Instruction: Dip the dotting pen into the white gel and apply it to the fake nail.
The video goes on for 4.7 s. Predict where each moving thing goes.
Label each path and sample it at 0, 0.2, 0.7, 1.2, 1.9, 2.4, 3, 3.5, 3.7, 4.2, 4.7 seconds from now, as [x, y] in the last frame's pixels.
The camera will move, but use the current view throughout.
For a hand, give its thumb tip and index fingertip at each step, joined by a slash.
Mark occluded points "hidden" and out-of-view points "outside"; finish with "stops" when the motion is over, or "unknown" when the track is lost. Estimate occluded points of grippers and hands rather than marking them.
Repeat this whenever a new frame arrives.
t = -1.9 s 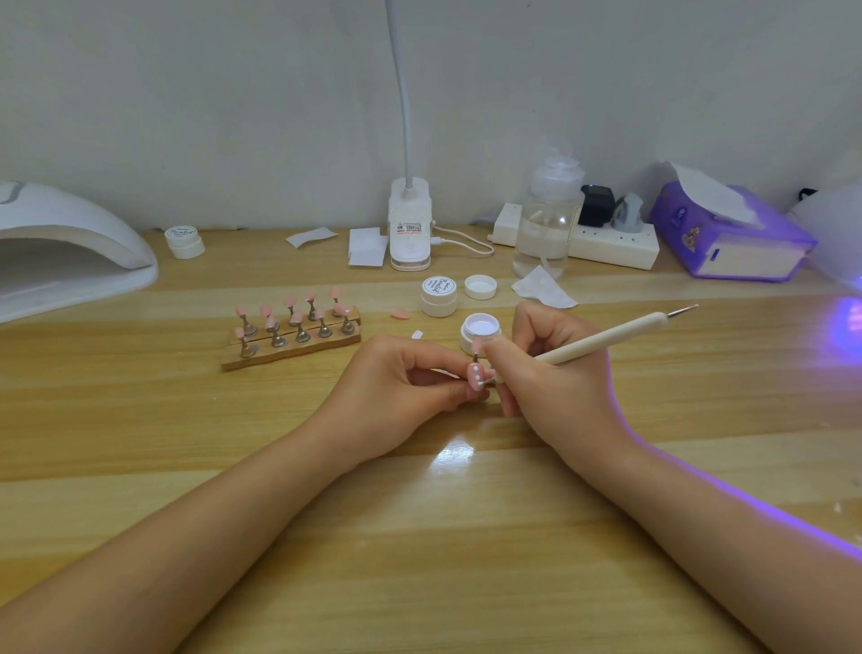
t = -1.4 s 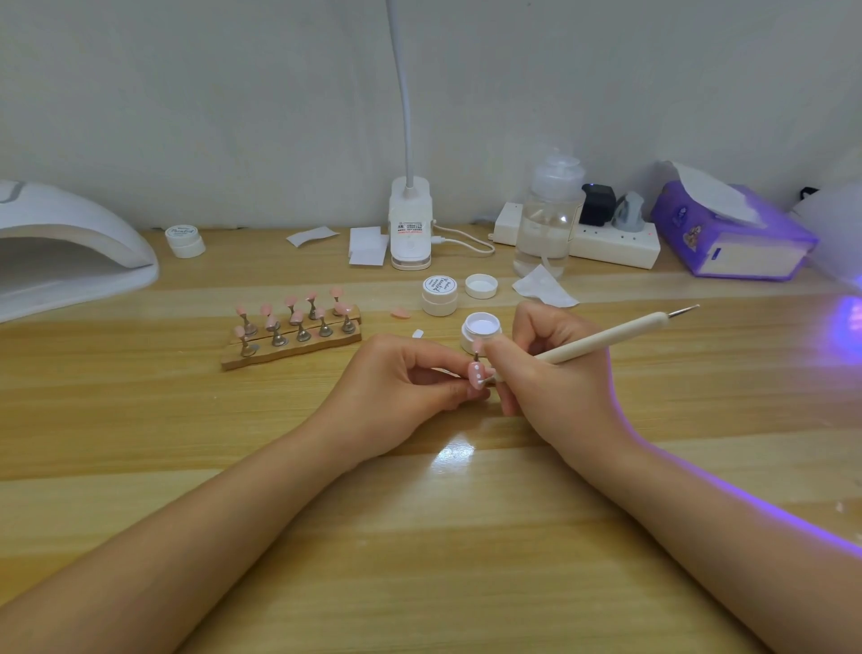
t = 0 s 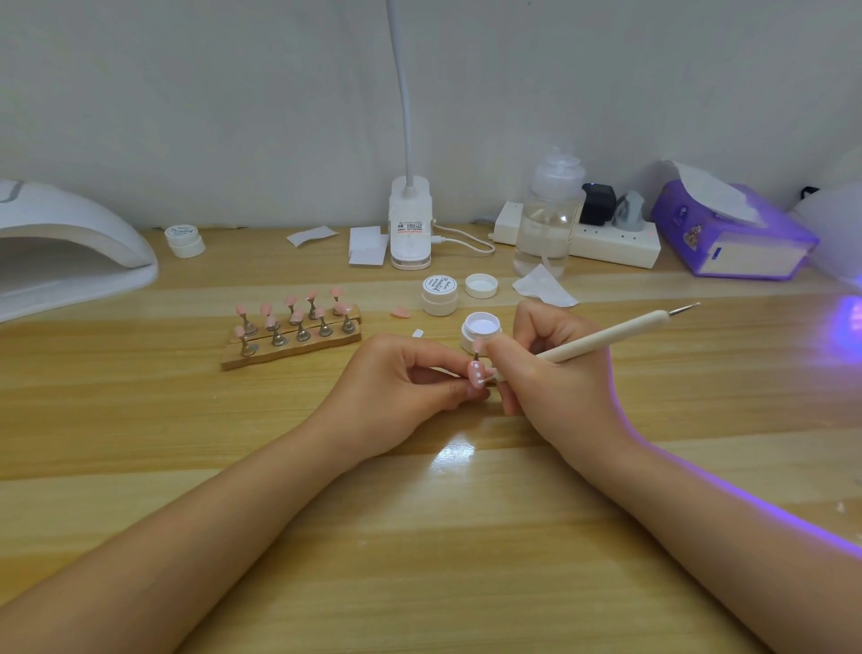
white dotting pen: [591, 342] [590, 342] [607, 337] [590, 353] [589, 350] [589, 350] [589, 350] [589, 352] [590, 352] [597, 351] [635, 350]
pink fake nail on metal stand: [477, 373] [477, 373] [474, 370] [468, 363] [472, 366] [471, 367] [471, 367] [471, 367] [471, 367] [473, 367] [435, 325]
left hand: [476, 394]/[494, 379] [479, 392]/[498, 377] [494, 386]/[502, 369] [487, 382]/[495, 366] [483, 387]/[495, 372] [481, 387]/[497, 374] [481, 387]/[497, 371] [481, 387]/[494, 371] [478, 388]/[493, 374] [480, 386]/[491, 371] [447, 330]/[453, 325]
right hand: [478, 344]/[526, 367] [477, 345]/[526, 368] [505, 287]/[529, 343] [462, 335]/[516, 358] [473, 345]/[525, 367] [468, 345]/[523, 371] [472, 349]/[523, 367] [469, 349]/[520, 371] [477, 350]/[519, 370] [475, 338]/[527, 362] [542, 276]/[557, 330]

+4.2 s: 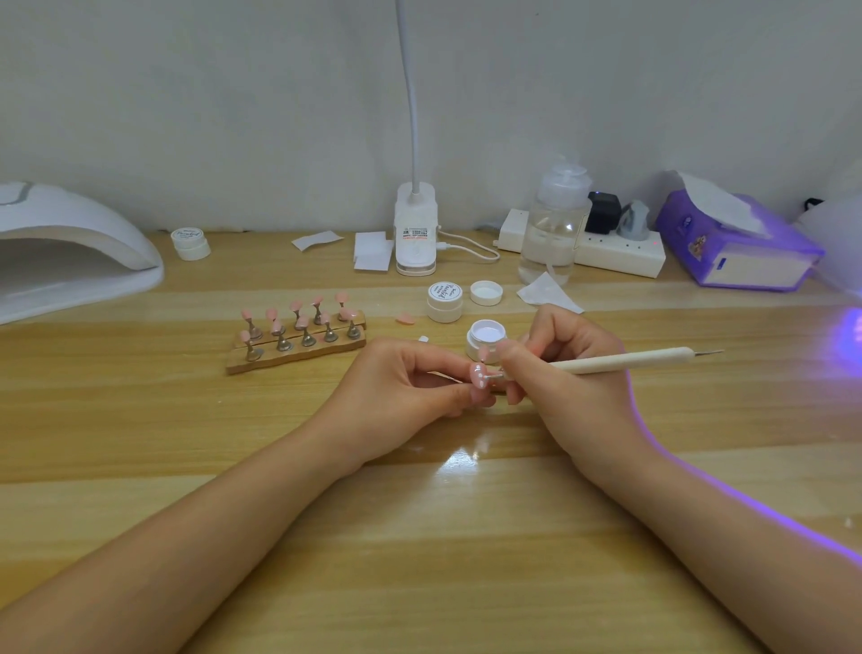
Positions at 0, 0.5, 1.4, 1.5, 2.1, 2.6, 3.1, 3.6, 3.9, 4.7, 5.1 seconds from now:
white dotting pen: [605, 363] [644, 362] [644, 356] [653, 341] [541, 261] [525, 263] [554, 237] [558, 243] [580, 235] [625, 333] [617, 334]
pink fake nail on metal stand: [480, 376] [442, 333] [459, 359] [459, 359] [453, 357] [449, 358] [444, 369] stops
pink fake nail on metal stand: [483, 356] [483, 356] [483, 356] [483, 356] [483, 356] [483, 356] [483, 356] [472, 352] [472, 355] [492, 368] [494, 371]
left hand: [486, 394]/[498, 380] [454, 338]/[460, 334] [471, 375]/[470, 314] [470, 371]/[469, 312] [462, 368]/[469, 332] [474, 380]/[474, 337] [471, 382]/[474, 344] [479, 372]/[481, 364] [476, 372]/[477, 371] [495, 383]/[504, 364] [508, 378]/[512, 343]
right hand: [482, 347]/[535, 373] [550, 286]/[565, 341] [540, 285]/[562, 341] [547, 272]/[573, 329] [463, 270]/[512, 296] [470, 293]/[500, 306] [489, 258]/[519, 279] [481, 243]/[507, 278] [494, 219]/[519, 269] [496, 291]/[530, 354] [497, 319]/[536, 366]

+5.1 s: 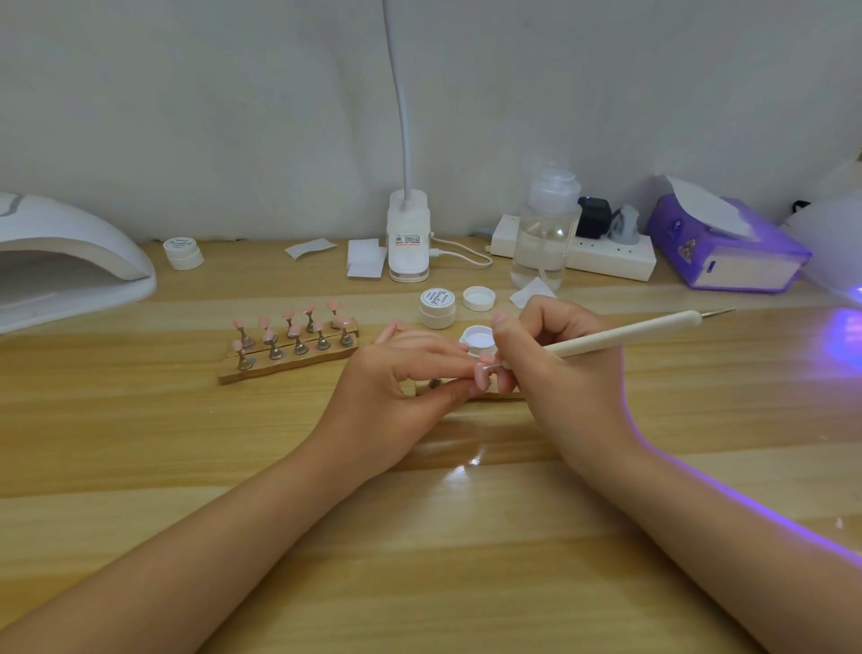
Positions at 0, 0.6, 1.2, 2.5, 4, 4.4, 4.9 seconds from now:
right hand: [487, 325]/[526, 371] [484, 325]/[523, 369] [485, 329]/[519, 370] [486, 311]/[519, 354] [485, 337]/[511, 371] stops

